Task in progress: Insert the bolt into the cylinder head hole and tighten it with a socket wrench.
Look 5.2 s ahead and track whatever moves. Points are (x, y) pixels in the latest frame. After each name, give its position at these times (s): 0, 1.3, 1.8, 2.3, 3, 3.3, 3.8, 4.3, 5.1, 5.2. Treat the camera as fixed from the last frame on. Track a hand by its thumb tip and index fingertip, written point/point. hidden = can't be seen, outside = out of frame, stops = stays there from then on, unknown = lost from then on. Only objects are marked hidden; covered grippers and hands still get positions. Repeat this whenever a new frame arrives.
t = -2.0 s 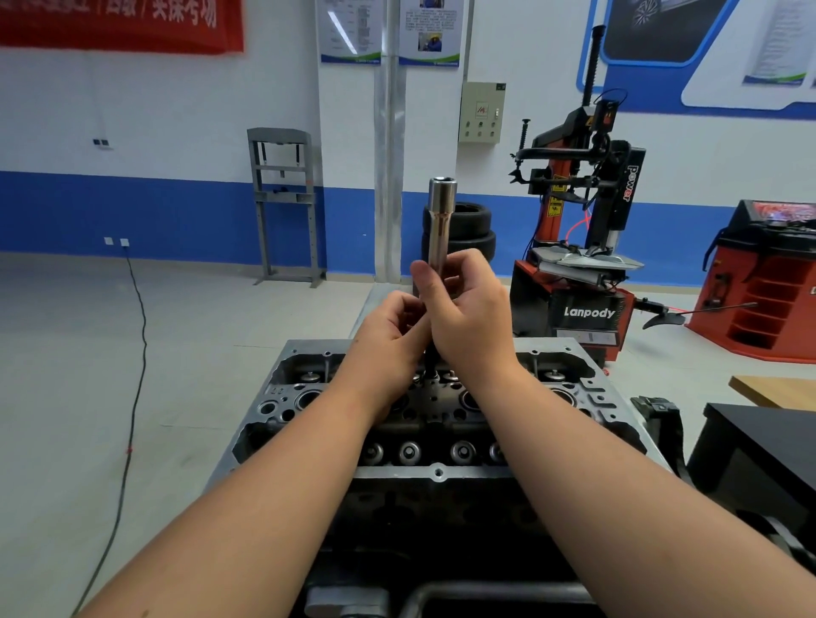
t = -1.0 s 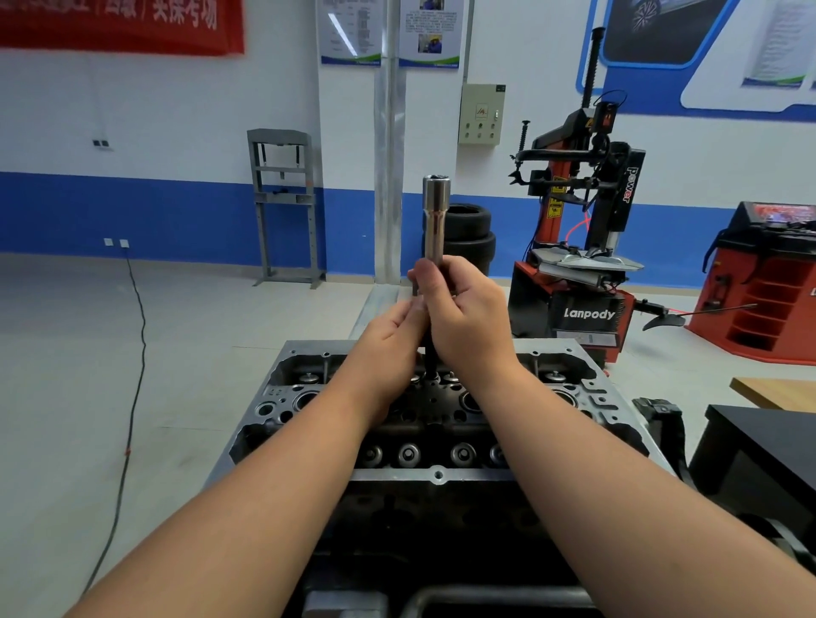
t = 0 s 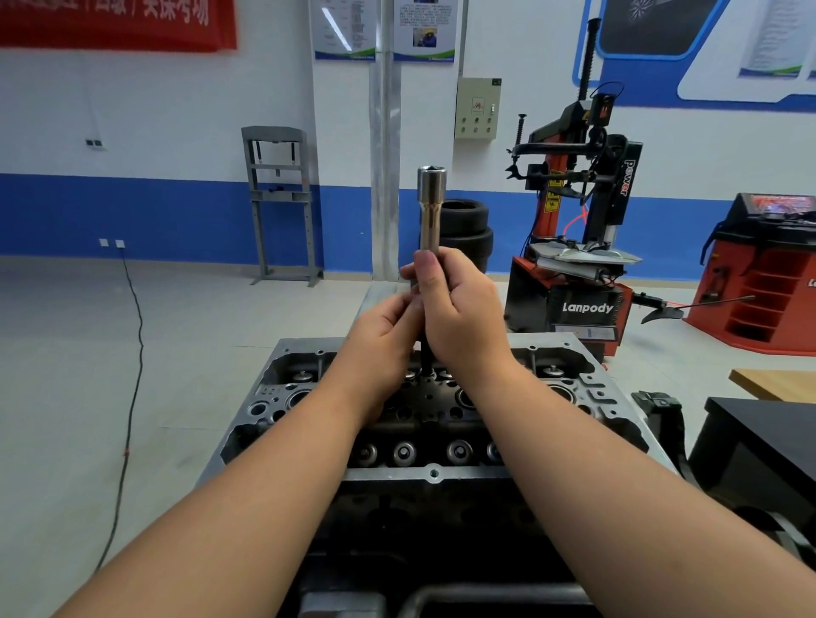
left hand: (425, 287)/(447, 299) (430, 292)/(446, 303) (427, 288)/(451, 298) (434, 290)/(447, 299) (435, 303)/(429, 303) (421, 287)/(449, 299) (427, 285)/(449, 295) (431, 287)/(448, 294) (423, 285)/(450, 295) (434, 293)/(446, 294)
right hand: (420, 252)/(410, 264) (425, 250)/(411, 266) (423, 252)/(412, 261) (415, 253)/(409, 265) (402, 258)/(409, 257) (421, 253)/(412, 261) (413, 254)/(408, 268) (409, 253)/(402, 265) (421, 251)/(407, 267) (408, 254)/(409, 267)

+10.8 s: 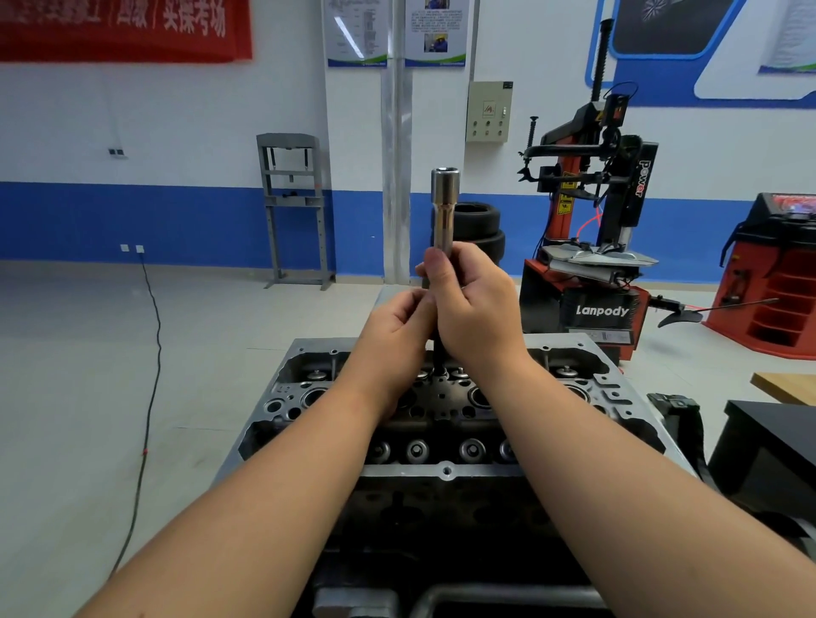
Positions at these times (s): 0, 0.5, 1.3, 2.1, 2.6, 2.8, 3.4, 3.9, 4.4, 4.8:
left hand: (435, 285)/(455, 298) (433, 281)/(462, 302) (444, 290)/(451, 302) (448, 293)/(452, 302) (449, 294)/(448, 302) (430, 281)/(466, 298) (439, 286)/(460, 304) (441, 288)/(458, 301) (442, 287)/(456, 301) (431, 287)/(463, 301)

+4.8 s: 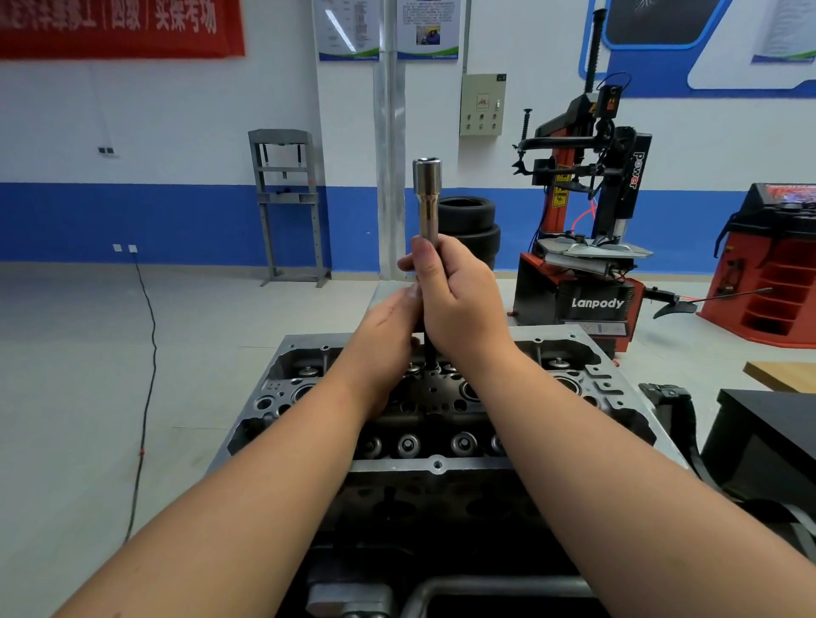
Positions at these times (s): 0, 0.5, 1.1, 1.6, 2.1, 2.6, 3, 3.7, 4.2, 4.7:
left hand: (421, 280)/(453, 294) (428, 276)/(454, 286) (437, 289)/(437, 301) (437, 287)/(442, 298) (432, 284)/(443, 295) (426, 278)/(449, 295) (429, 279)/(446, 295) (438, 282)/(444, 295) stops
right hand: (418, 241)/(405, 258) (415, 241)/(404, 259) (412, 242)/(420, 254) (410, 246)/(418, 257) (415, 242)/(425, 260) (425, 238)/(419, 257) (418, 240)/(414, 254) (414, 239)/(420, 244) (411, 242)/(428, 255) (413, 241)/(426, 253)

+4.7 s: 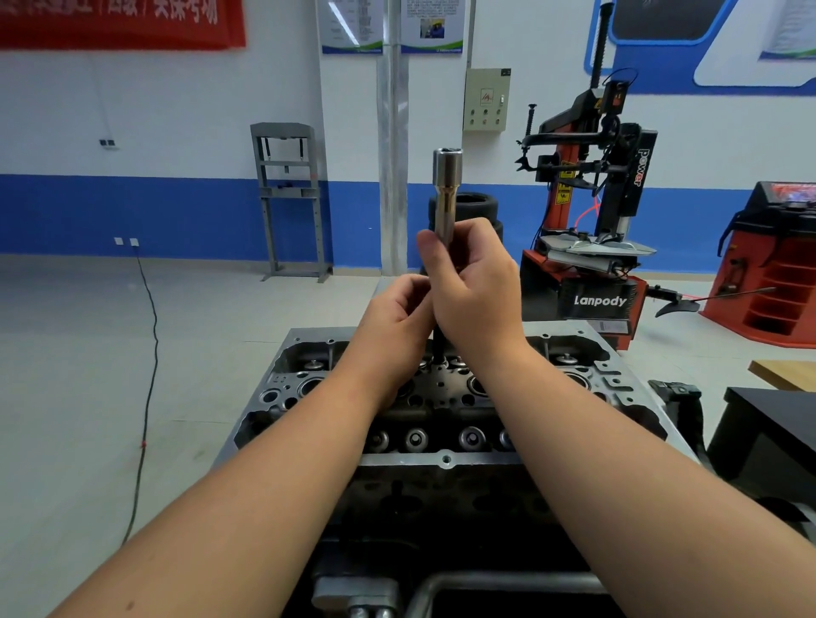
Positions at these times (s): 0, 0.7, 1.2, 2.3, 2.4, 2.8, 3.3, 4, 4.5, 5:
left hand: (443, 277)/(455, 287) (429, 267)/(455, 282) (424, 275)/(452, 297) (448, 285)/(439, 298) (450, 292)/(427, 309) (434, 275)/(455, 293) (442, 282)/(449, 293) (430, 274)/(458, 295) stops
right hand: (422, 233)/(435, 246) (431, 225)/(424, 235) (424, 163)/(421, 200) (443, 199)/(424, 224) (433, 200)/(425, 216) (435, 199)/(426, 216) (430, 198)/(426, 216) (431, 197)/(429, 230) (429, 202)/(425, 226) (440, 203)/(430, 222)

